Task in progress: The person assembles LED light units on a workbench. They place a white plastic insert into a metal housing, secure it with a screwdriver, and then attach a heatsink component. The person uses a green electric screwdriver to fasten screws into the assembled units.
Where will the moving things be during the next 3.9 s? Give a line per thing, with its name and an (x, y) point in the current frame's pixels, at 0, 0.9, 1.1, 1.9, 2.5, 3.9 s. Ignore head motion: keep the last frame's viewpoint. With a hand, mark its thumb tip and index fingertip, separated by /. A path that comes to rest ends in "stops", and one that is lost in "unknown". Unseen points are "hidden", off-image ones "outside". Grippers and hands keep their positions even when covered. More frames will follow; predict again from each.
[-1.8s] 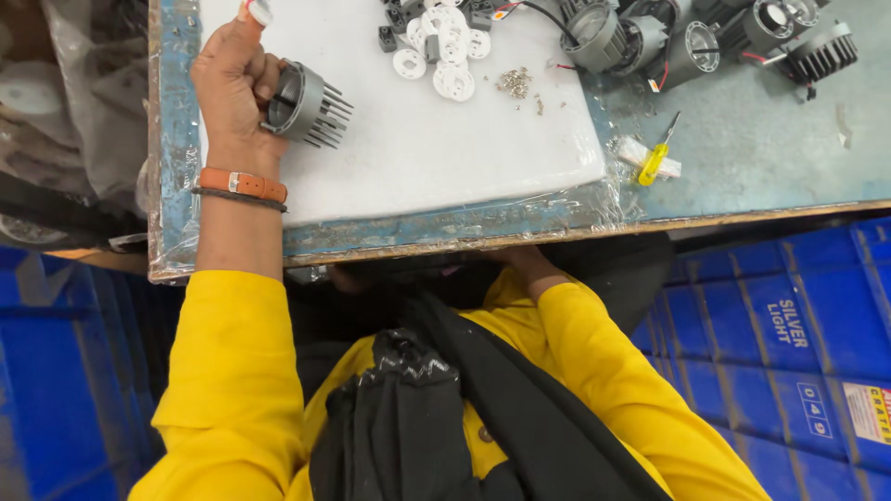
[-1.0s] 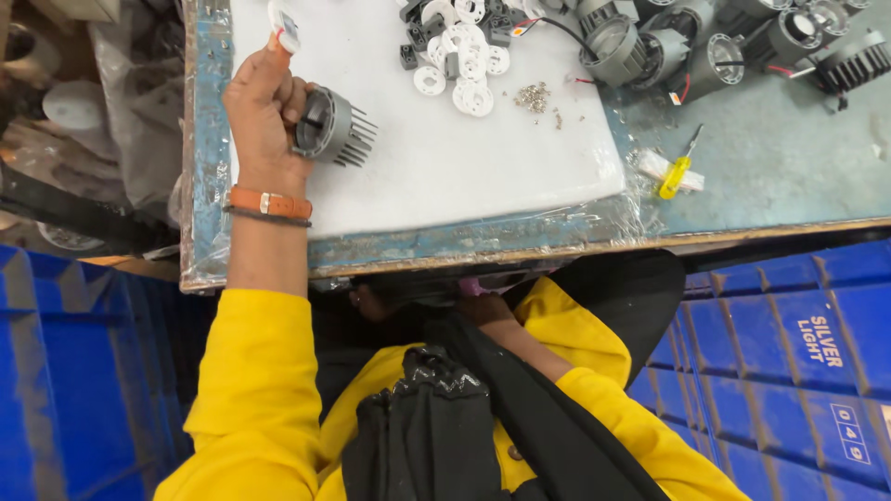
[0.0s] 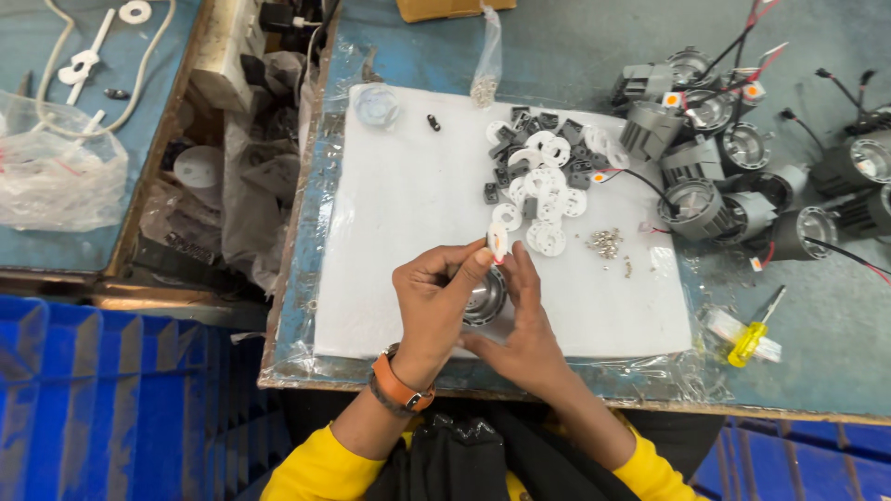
white round plastic insert with LED chip: (497, 242) (494, 295) (493, 296) (496, 285) (486, 304) hidden
left hand: (482, 255)/(485, 243) (472, 311)/(477, 295) (464, 315)/(475, 292) (478, 287)/(476, 281) (458, 308)/(462, 302) (469, 301)/(479, 293)
right hand: (459, 341)/(520, 245) (452, 332)/(523, 254) (455, 328)/(530, 254) (459, 333)/(536, 251) (457, 336)/(535, 253) (494, 338)/(491, 307)

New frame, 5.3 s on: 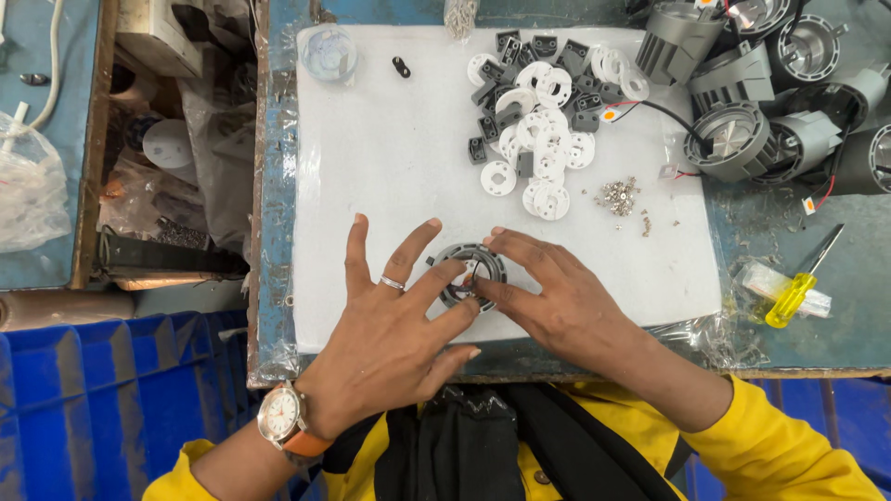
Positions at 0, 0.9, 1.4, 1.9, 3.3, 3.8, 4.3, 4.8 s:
left hand: (473, 357)/(466, 315) (462, 344)/(469, 300) (458, 329)/(462, 308) (449, 325)/(456, 316) (433, 324)/(455, 315) (457, 333)/(464, 312) (355, 316)/(354, 294) (406, 332)/(421, 293)
right hand: (502, 306)/(475, 279) (504, 300)/(474, 277) (509, 321)/(530, 233) (478, 331)/(485, 250) (495, 316)/(474, 279) (496, 316)/(468, 277) stops

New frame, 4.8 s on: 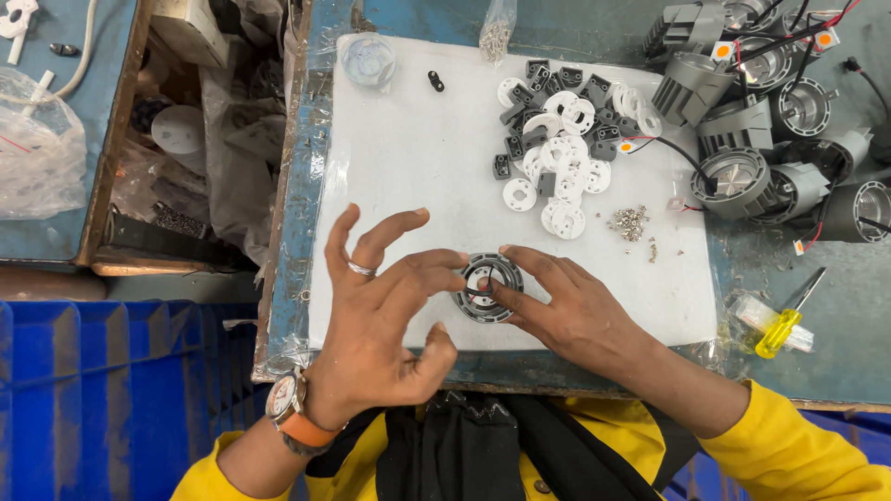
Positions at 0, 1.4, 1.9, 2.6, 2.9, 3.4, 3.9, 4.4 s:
left hand: (436, 328)/(455, 293) (478, 357)/(483, 312) (473, 342)/(480, 312) (471, 353)/(482, 319) (482, 345)/(477, 319) (490, 345)/(492, 305) (478, 326)/(478, 318) (470, 323)/(481, 320)
right hand: (510, 324)/(486, 283) (506, 321)/(492, 281) (510, 328)/(528, 288) (520, 314)/(496, 289) (519, 319)/(500, 282) (519, 311)/(499, 275) (513, 323)/(546, 268) (509, 328)/(542, 274)

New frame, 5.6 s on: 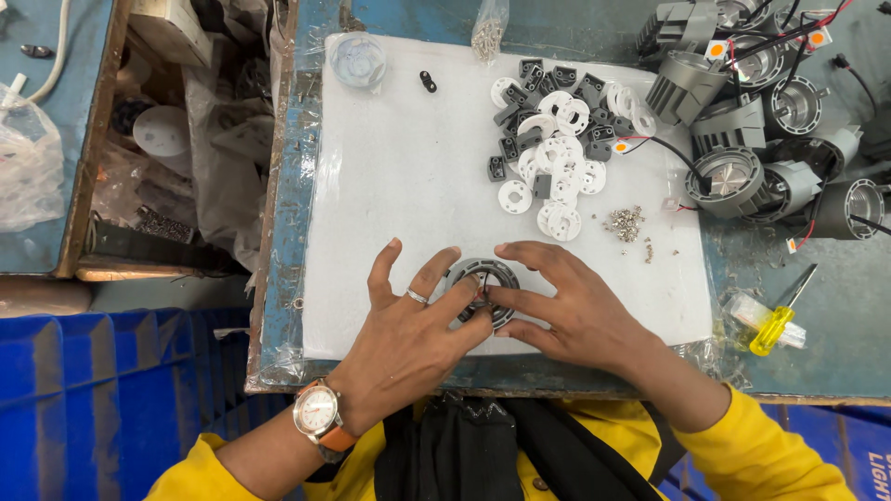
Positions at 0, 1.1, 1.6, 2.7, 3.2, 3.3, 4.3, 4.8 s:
left hand: (462, 324)/(473, 327) (454, 338)/(468, 321) (390, 303)/(423, 275) (491, 363)/(476, 326) (463, 354)/(476, 304) (408, 340)/(419, 288) (426, 355)/(423, 295) (472, 352)/(453, 275)
right hand: (503, 335)/(493, 293) (516, 324)/(486, 283) (523, 315)/(481, 283) (523, 315)/(488, 282) (524, 318)/(487, 290) (524, 319)/(484, 289) (519, 319)/(481, 289) (510, 325)/(481, 289)

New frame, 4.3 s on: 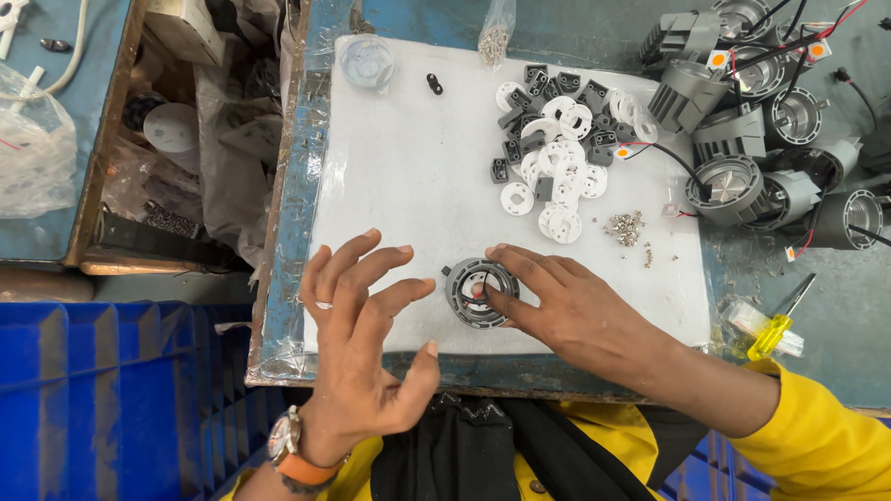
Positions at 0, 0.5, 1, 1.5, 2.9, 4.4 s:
left hand: (427, 349)/(427, 289) (472, 350)/(456, 272) (482, 339)/(461, 252) (481, 341)/(465, 255) (483, 336)/(474, 266) (491, 333)/(468, 264)
right hand: (520, 319)/(483, 287) (510, 324)/(483, 287) (510, 328)/(487, 292) (509, 330)/(480, 294) (517, 337)/(478, 292) (528, 334)/(486, 292)

